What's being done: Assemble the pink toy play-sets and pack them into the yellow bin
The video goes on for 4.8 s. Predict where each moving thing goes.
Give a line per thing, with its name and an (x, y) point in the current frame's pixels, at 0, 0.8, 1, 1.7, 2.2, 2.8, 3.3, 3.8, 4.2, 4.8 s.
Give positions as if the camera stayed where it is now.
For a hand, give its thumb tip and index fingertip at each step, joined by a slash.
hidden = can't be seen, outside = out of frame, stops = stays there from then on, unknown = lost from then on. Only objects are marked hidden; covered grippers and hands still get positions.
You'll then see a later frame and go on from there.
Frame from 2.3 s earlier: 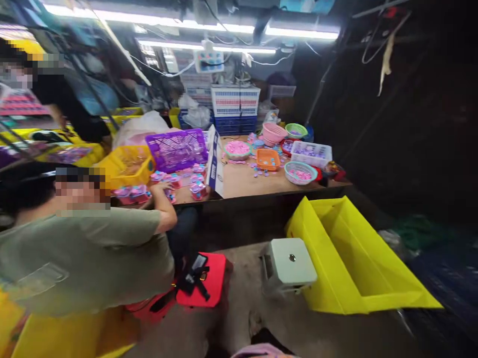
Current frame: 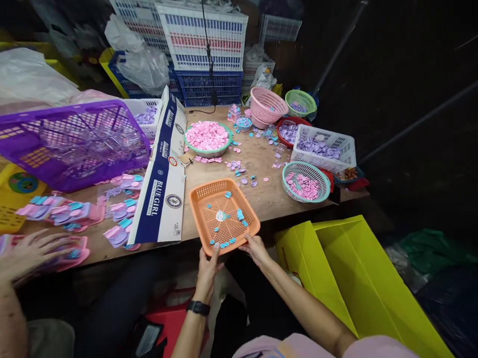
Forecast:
orange rectangular basket: (223, 215) (187, 198) stops
left hand: (218, 242)/(212, 241) (238, 191)/(232, 189) (229, 162)/(222, 162) (222, 170)/(215, 169) (222, 170)/(214, 170) stops
right hand: (241, 230)/(242, 237) (251, 156)/(249, 155) (245, 142)/(242, 139) (231, 140)/(229, 139) (227, 144)/(225, 144) (233, 138)/(231, 141) unknown

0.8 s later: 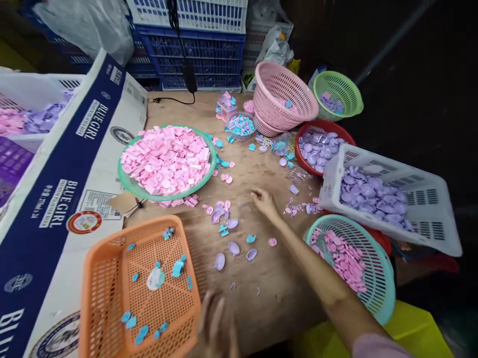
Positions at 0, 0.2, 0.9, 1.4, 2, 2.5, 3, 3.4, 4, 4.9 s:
small clear bowl of blue and pink parts: (241, 125) (241, 125) (241, 125) (241, 125) (241, 125) (241, 125) (241, 125) (241, 125) (241, 125) (228, 135)
left hand: (221, 303)/(211, 285) (209, 219)/(198, 213) (201, 216)/(190, 213) (201, 217)/(189, 214) (200, 218)/(188, 215) stops
right hand: (252, 194)/(249, 192) (243, 164)/(239, 157) (220, 158)/(218, 156) (214, 165)/(211, 163) (221, 162)/(219, 164) unknown

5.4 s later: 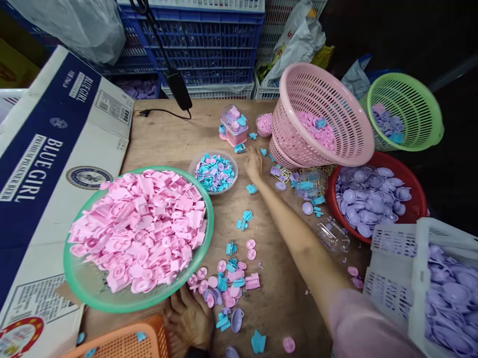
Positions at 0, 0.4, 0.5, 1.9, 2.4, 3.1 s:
right hand: (253, 156)/(249, 148) (254, 147)/(250, 144) (252, 150)/(250, 144) (283, 203)/(287, 194) (317, 216)/(318, 203) (296, 216)/(299, 204)

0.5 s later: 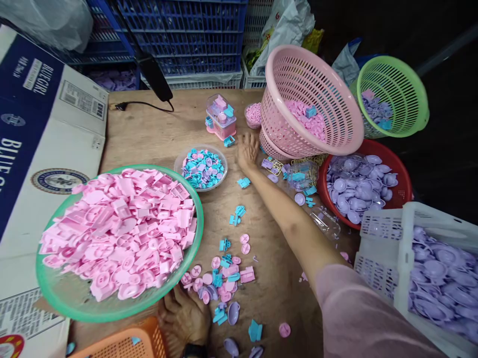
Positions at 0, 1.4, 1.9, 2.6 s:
right hand: (241, 143)/(239, 137) (275, 195)/(278, 187) (309, 207)/(309, 193) (288, 208)/(290, 196)

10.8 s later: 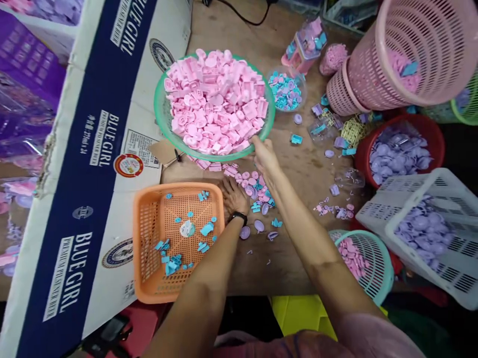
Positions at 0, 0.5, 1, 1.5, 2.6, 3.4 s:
green basket heaped with pink parts: (214, 105) (221, 144) stops
bunch of small blue plastic parts: (173, 264) (173, 264) (173, 264) hidden (187, 254) (247, 237)
left hand: (237, 186)/(229, 176) (240, 189)/(237, 177) (209, 205)/(207, 197) (208, 203)/(207, 196) (165, 222)/(166, 214) (175, 248)/(183, 247)
right hand: (247, 136)/(253, 141) (268, 188)/(264, 182) (221, 247)/(210, 243) (174, 267)/(165, 268) (184, 255)/(181, 251) (247, 237)/(247, 232)

